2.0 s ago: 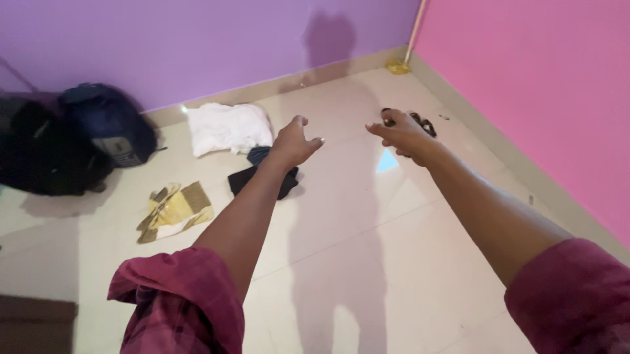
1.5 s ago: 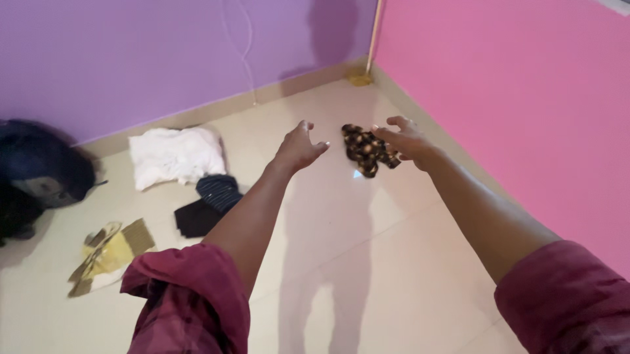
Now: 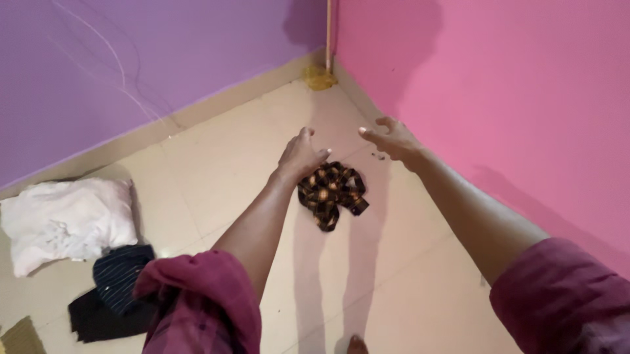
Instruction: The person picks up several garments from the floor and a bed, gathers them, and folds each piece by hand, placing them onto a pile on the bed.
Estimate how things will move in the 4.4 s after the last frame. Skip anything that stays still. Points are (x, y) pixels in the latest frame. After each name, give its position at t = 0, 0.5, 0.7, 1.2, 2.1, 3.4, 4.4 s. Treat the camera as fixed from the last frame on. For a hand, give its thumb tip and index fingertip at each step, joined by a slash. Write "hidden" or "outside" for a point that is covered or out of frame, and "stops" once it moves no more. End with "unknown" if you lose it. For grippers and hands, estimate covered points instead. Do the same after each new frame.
black and yellow plaid shirt: (331, 194) (331, 194) (331, 194) (331, 194) (325, 198) (221, 88) (85, 111)
left hand: (329, 152)/(309, 129) (312, 143)/(294, 128) (310, 147)/(293, 134) (309, 170)/(293, 159) (328, 184)/(309, 190) (228, 90)/(212, 69) (89, 116)/(33, 99)
right hand: (360, 132)/(379, 122) (348, 115)/(365, 109) (342, 119)/(358, 113) (332, 150)/(348, 141) (326, 187)/(338, 183) (228, 86)/(239, 66) (80, 107)/(70, 85)

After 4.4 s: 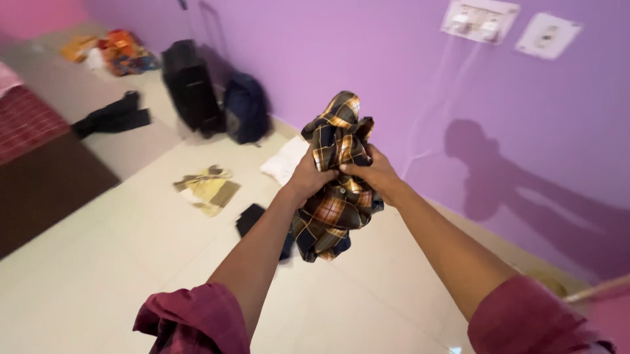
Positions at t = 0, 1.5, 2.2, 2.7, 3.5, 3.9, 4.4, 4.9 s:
black and yellow plaid shirt: (337, 177) (44, 126) outside outside outside outside outside outside
left hand: (338, 175)/(329, 140) (39, 123)/(4, 97) outside outside outside outside outside outside
right hand: (340, 168)/(356, 148) (42, 114)/(50, 97) outside outside outside outside outside outside

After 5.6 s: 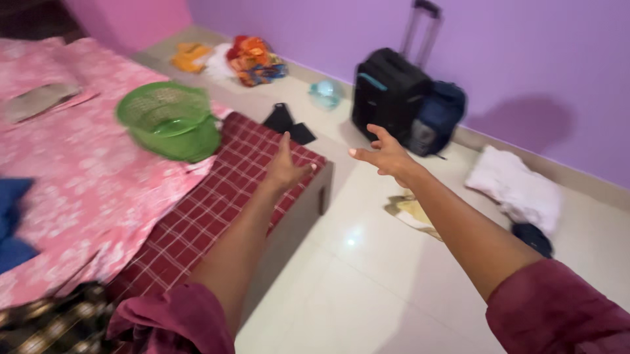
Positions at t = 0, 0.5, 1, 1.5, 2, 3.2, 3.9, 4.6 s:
navy striped and black garment bundle: (532, 239) (532, 239) (532, 239) (532, 239) (532, 239) (532, 239) (488, 237) (498, 230)
left hand: (315, 168)/(283, 133) (448, 173)/(425, 131) (544, 180)/(528, 137) (601, 187)/(592, 148) (582, 184)/(575, 149) (502, 195)/(485, 178) (489, 224)/(453, 220) (518, 219)/(482, 214)
right hand: (352, 152)/(371, 127) (505, 166)/(525, 147) outside outside outside (536, 192)/(547, 196) (508, 227)/(519, 238) (508, 224)/(510, 233)

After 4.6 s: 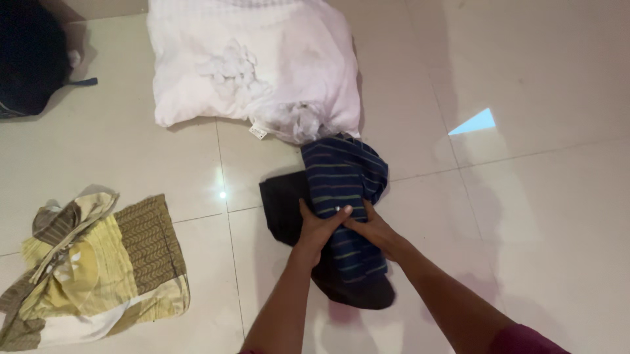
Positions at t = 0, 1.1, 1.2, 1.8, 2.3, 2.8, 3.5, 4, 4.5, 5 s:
navy striped and black garment bundle: (337, 218) (218, 220) (110, 275) hidden hidden hidden hidden hidden hidden hidden
right hand: (342, 218)/(356, 200) outside/(278, 105) unknown

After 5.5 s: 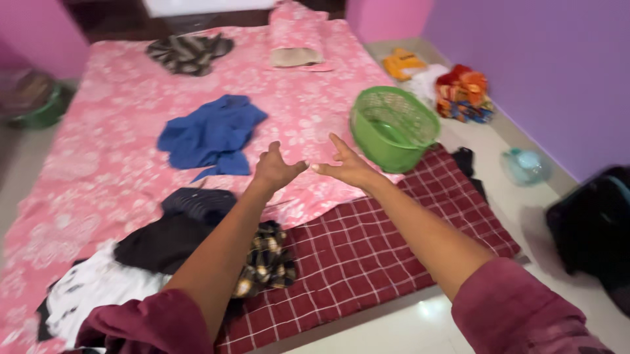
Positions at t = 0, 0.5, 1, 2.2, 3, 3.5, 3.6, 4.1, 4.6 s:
left hand: (307, 166)/(275, 143) (481, 206)/(450, 161) outside outside outside (616, 161)/(583, 138) (608, 154)/(574, 131) (562, 135)/(530, 119) (512, 128)/(488, 114)
right hand: (314, 170)/(331, 135) (502, 211)/(527, 183) outside outside outside outside outside (605, 114)/(605, 102) (545, 108)/(549, 100)

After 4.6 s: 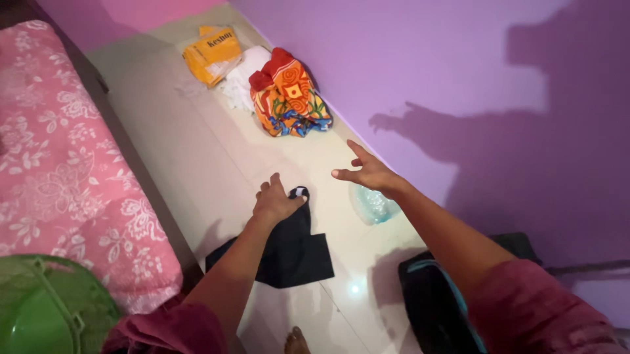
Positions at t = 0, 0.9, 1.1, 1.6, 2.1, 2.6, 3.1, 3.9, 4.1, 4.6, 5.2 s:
black trousers: (283, 252) (283, 252) (283, 252) (283, 252) (285, 203) (295, 189) (284, 135) (274, 12) (266, 6) (237, 25) hidden
left hand: (305, 202)/(273, 174) (268, 198)/(245, 181) (271, 203)/(250, 190) (261, 218)/(232, 216) (273, 219)/(243, 217) (297, 196)/(288, 199) (292, 159)/(284, 156) (273, 99)/(259, 90) (265, 95)/(250, 84) (240, 85)/(217, 69) (151, 86)/(121, 61)
right hand: (334, 175)/(351, 142) (306, 178)/(319, 159) (307, 184)/(320, 167) (305, 196)/(318, 182) (305, 205)/(322, 194) (297, 197)/(307, 202) (294, 165)/(306, 161) (277, 108)/(287, 94) (270, 105)/(280, 87) (246, 96)/(250, 68) (167, 101)/(184, 57)

